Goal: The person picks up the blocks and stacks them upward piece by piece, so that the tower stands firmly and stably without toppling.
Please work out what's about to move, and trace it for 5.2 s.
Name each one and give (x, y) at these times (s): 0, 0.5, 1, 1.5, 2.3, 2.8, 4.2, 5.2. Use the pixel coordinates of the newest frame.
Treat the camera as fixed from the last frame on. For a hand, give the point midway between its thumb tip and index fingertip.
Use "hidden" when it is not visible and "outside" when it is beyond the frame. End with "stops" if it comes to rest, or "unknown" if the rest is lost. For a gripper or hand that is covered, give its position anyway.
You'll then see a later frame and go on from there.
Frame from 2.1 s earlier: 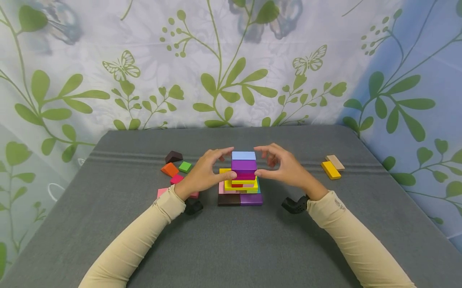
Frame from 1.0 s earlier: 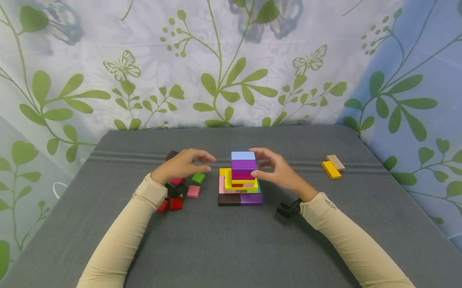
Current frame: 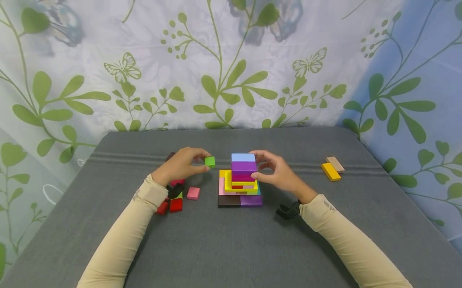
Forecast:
green square block: (209, 161) (228, 148) (238, 153) stops
green square block: (185, 168) (185, 168) (185, 168) (185, 168) (185, 168) (187, 168) (235, 140) (249, 153)
left hand: (212, 165) (230, 152) (241, 157) (236, 153) (194, 162) (188, 169) (238, 142) (251, 156)

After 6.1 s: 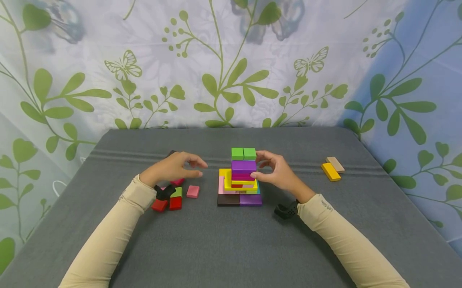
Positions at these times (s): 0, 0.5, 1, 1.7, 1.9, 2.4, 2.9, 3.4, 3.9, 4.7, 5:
pink square block: (193, 191) (193, 191) (203, 190) (229, 158) (234, 162) stops
magenta square block: (178, 182) (178, 182) (178, 182) (178, 182) (178, 182) (178, 182) (178, 182) (178, 182) (177, 179) (199, 161) (219, 155)
left hand: (207, 171) (195, 190) (204, 192) (230, 162) (235, 165) (240, 167) (232, 160) (189, 165) (178, 179) (199, 164) (220, 159)

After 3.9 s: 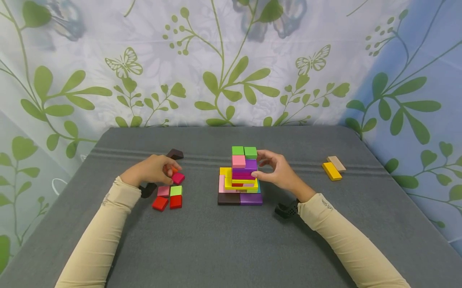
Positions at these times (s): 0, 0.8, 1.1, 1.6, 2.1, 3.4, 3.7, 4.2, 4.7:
magenta square block: (178, 178) (199, 160) (220, 154) (250, 159) stops
pink square block: (163, 190) (163, 190) (163, 190) (163, 190) (163, 190) (163, 190) (163, 190) (163, 190) (167, 182)
left hand: (178, 178) (199, 162) (220, 157) (250, 161) (252, 162) (232, 158) (207, 173) (167, 191) (168, 186)

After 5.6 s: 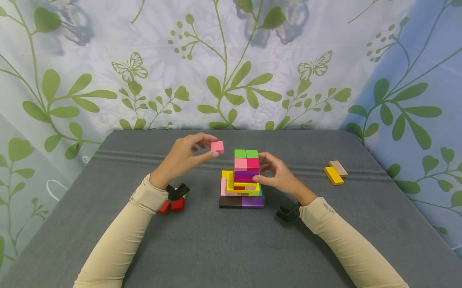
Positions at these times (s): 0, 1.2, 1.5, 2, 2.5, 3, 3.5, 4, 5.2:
pink square block: (217, 146) (240, 151) stops
light green square block: (179, 192) (179, 192) (179, 192) (179, 192) (190, 182) (214, 140) (251, 144) (254, 152) (252, 150)
left hand: (220, 150) (239, 149) (222, 160) (182, 189) (192, 184) (217, 144) (254, 148) (256, 155) (193, 199)

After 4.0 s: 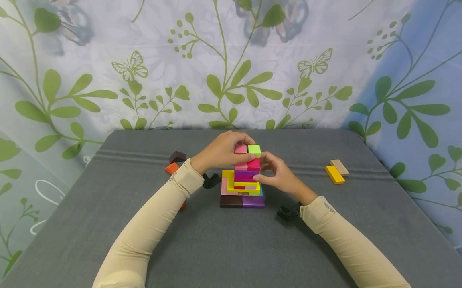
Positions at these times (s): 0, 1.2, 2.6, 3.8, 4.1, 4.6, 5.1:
red square block: (179, 203) (179, 203) (219, 165) (241, 159) stops
left hand: (256, 153) (194, 197) (220, 168) (243, 162) (225, 167) (175, 192) (169, 202)

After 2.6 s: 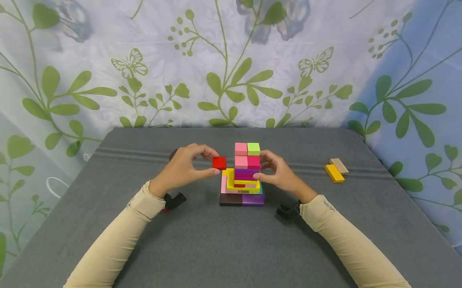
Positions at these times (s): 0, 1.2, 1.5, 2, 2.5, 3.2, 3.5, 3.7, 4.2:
red square block: (219, 163) (241, 158) stops
orange-red square block: (163, 203) (163, 203) (163, 203) (163, 203) (165, 199) (208, 165) (230, 152) (240, 151) (255, 156)
left hand: (221, 167) (243, 161) (225, 165) (175, 190) (169, 200) (210, 168) (231, 156) (240, 155) (255, 158)

